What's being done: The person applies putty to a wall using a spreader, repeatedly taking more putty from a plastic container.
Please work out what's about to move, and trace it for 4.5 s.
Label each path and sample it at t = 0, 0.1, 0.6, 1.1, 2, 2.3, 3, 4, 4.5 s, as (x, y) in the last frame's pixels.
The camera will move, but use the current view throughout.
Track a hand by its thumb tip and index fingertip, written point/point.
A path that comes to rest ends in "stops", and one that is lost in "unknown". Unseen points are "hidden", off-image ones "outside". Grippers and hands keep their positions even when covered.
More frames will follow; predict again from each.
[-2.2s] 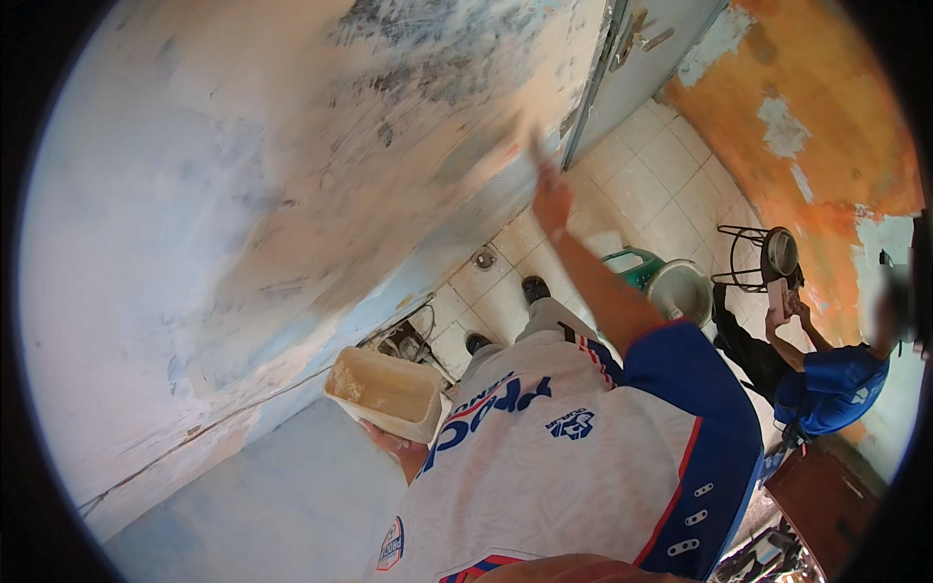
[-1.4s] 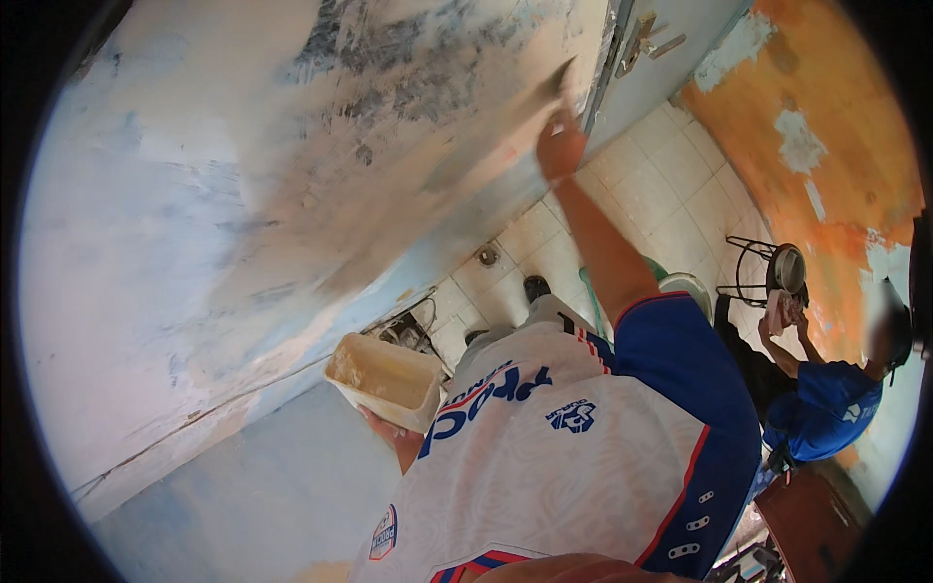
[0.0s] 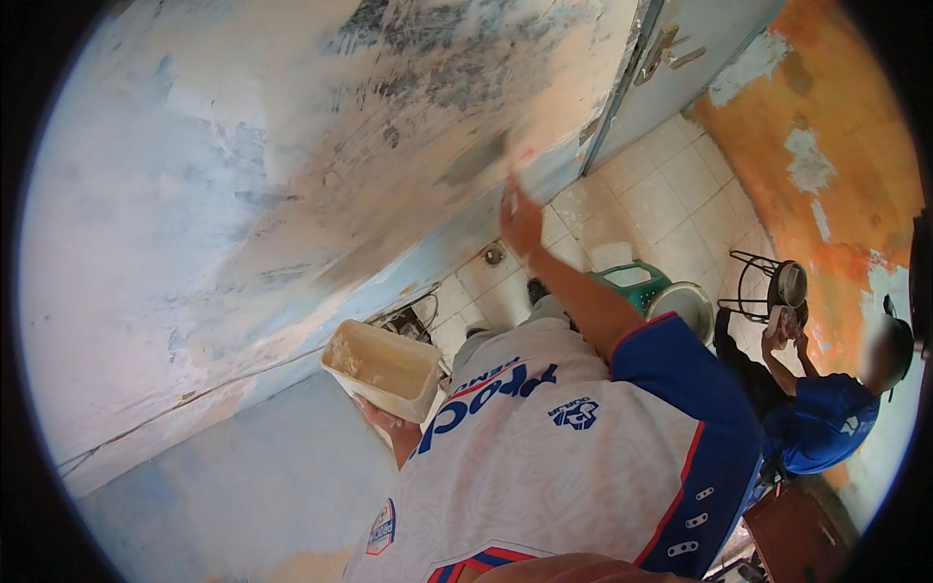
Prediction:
rectangular plastic putty container: (382, 369) (383, 367) (363, 383) (344, 416) (338, 409) (337, 404) (343, 404) (327, 425) hidden
red putty spreader: (512, 157) (481, 239) (462, 185) (549, 126) (438, 227) (570, 126) (480, 176) (498, 199) (442, 262)
left hand: (358, 395)/(368, 369) (359, 392)/(372, 366) (340, 408)/(350, 383) (321, 434)/(331, 412) (316, 429)/(326, 405) (314, 424)/(325, 400) (321, 424)/(330, 401) (309, 445)/(317, 422) unknown
right hand: (506, 200)/(509, 179) (492, 234)/(489, 210) (459, 224)/(459, 201) (537, 155)/(543, 142) (449, 245)/(451, 233) (561, 149)/(568, 137) (468, 199)/(476, 180) (490, 225)/(500, 205) (439, 264)/(441, 245)

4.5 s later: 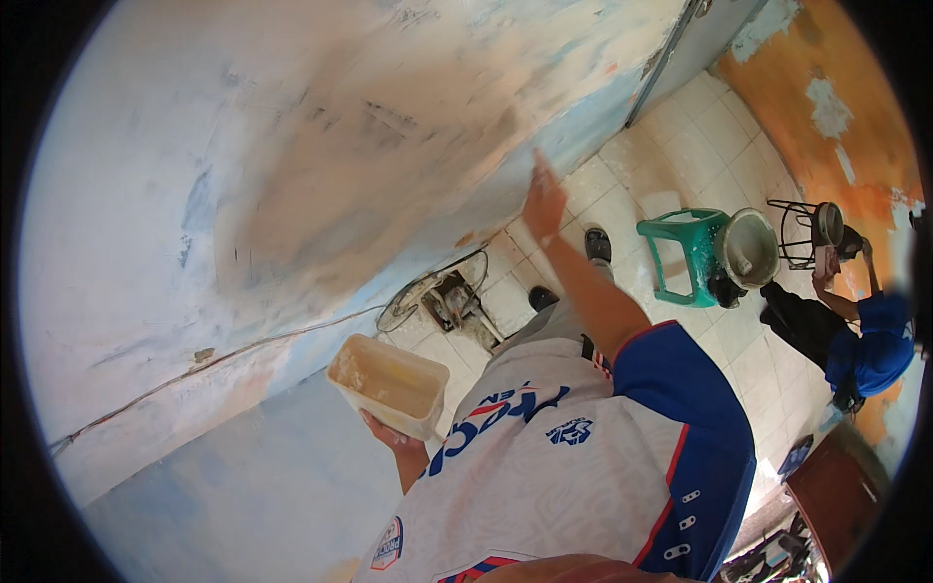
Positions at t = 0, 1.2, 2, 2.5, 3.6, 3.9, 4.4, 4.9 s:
rectangular plastic putty container: hidden (392, 382) (408, 359) (432, 318) (439, 336) (442, 334) (466, 346) (424, 373)
red putty spreader: (541, 165) (536, 156) (600, 161) (688, 65) (523, 165) (657, 65) (620, 50) (480, 152)
right hand: (538, 167)/(539, 146) (536, 162)/(535, 142) (602, 174)/(607, 163) (688, 65)/(681, 61) (522, 171)/(522, 149) (650, 71)/(659, 65) (608, 66)/(626, 40) (477, 186)/(484, 159)

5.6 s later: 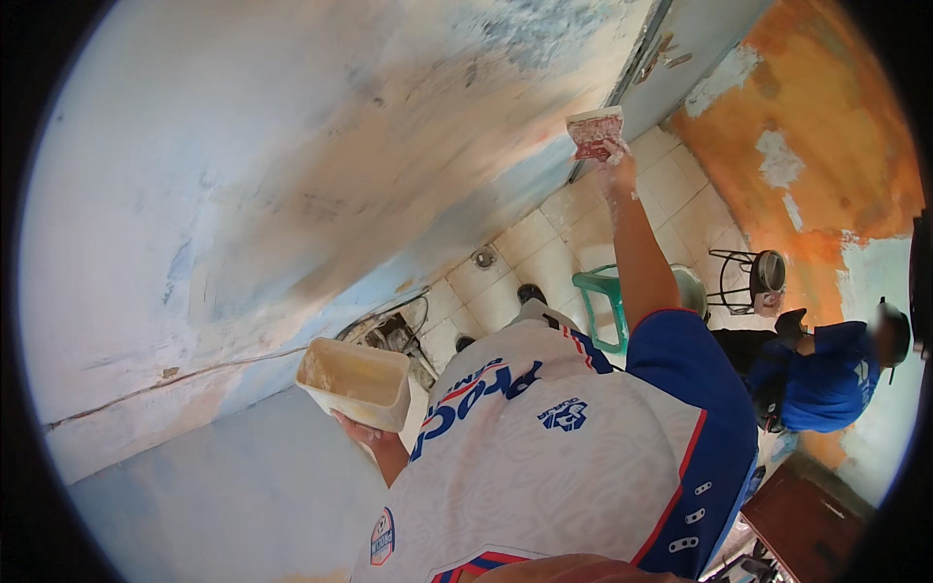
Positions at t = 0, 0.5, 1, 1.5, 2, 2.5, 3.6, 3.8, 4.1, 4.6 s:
rectangular plastic putty container: (354, 382) (349, 393) (345, 404) (340, 415) (353, 386) (397, 369) (350, 433) (334, 442) (325, 437) (324, 444)
red putty spreader: (595, 130) (627, 67) (536, 109) (398, 215) (568, 175) (594, 89) (388, 228) (432, 212) (410, 193) (413, 230)
right hand: (605, 143)/(605, 133) (618, 81)/(623, 75) (515, 133)/(524, 122) (397, 248)/(402, 226) (575, 167)/(567, 176) (583, 104)/(591, 94) (387, 257)/(393, 233) (438, 235)/(445, 216) (398, 220)/(410, 197) (411, 254)/(419, 234)

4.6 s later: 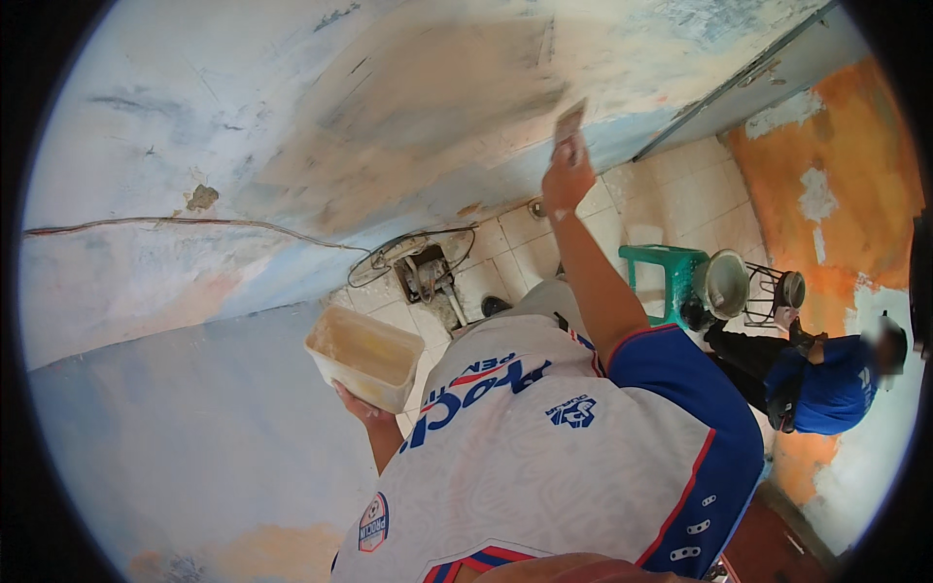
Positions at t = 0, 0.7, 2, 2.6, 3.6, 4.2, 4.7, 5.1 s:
rectangular plastic putty container: (364, 356) (360, 329) (349, 343) (351, 359) (443, 264) (515, 249) (532, 252) (522, 259)
red putty spreader: (569, 124) (522, 137) (559, 104) (553, 106) (634, 127) (691, 110) (671, 110) (697, 102)
left hand: (335, 382)/(345, 355) (327, 351)/(339, 326) (322, 370)/(330, 344) (324, 385)/(332, 357) (413, 296)/(421, 265) (492, 267)/(495, 240) (515, 266)/(510, 244) (504, 275)/(504, 251)
right hand: (560, 144)/(569, 131) (531, 158)/(534, 145) (532, 134)/(538, 128) (529, 133)/(531, 131) (647, 136)/(643, 131) (698, 115)/(695, 116) (668, 122)/(678, 112) (686, 111)/(696, 104)

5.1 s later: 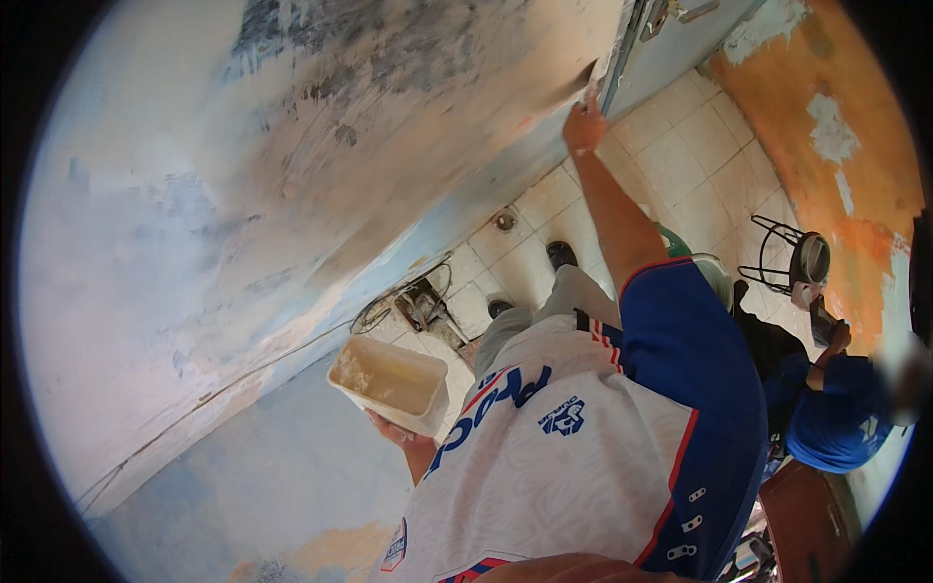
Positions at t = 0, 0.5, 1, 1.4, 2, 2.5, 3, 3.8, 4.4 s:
rectangular plastic putty container: (389, 383) (368, 398) (345, 409) (343, 413) (350, 385) (370, 360) (349, 379) (329, 398) (331, 402)
red putty spreader: (592, 82) (565, 140) (440, 214) (541, 120) (571, 152) (588, 90) (482, 175) (460, 209) (447, 223)
left hand: (368, 409)/(375, 380) (348, 419)/(356, 393) (326, 426)/(333, 403) (324, 429)/(331, 407) (328, 404)/(338, 380) (342, 379)/(354, 353) (323, 396)/(333, 375) (307, 412)/(315, 392) (311, 417)/(319, 397)
right hand: (578, 104)/(592, 85) (547, 157)/(564, 135) (451, 232)/(451, 212) (530, 147)/(544, 130) (558, 166)/(568, 149) (573, 108)/(585, 92) (474, 198)/(482, 181) (448, 230)/(456, 211) (442, 241)/(455, 224)

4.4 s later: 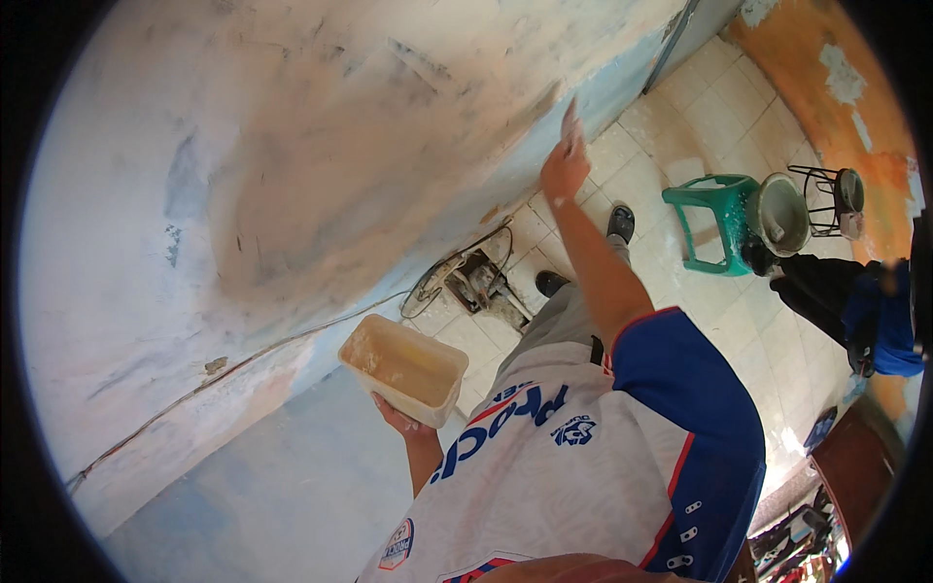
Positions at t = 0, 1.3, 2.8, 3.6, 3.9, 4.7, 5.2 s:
rectangular plastic putty container: (404, 369) (411, 360) hidden hidden (411, 370) (400, 382) (406, 392)
red putty spreader: (570, 122) (583, 115) (523, 126) (458, 242) (550, 111) (548, 73) (574, 108)
right hand: (565, 141)/(577, 125) (573, 133)/(586, 112) (516, 150)/(516, 143) (455, 251)/(451, 225) (541, 143)/(551, 122) (536, 100)/(539, 95) (575, 128)/(576, 123)

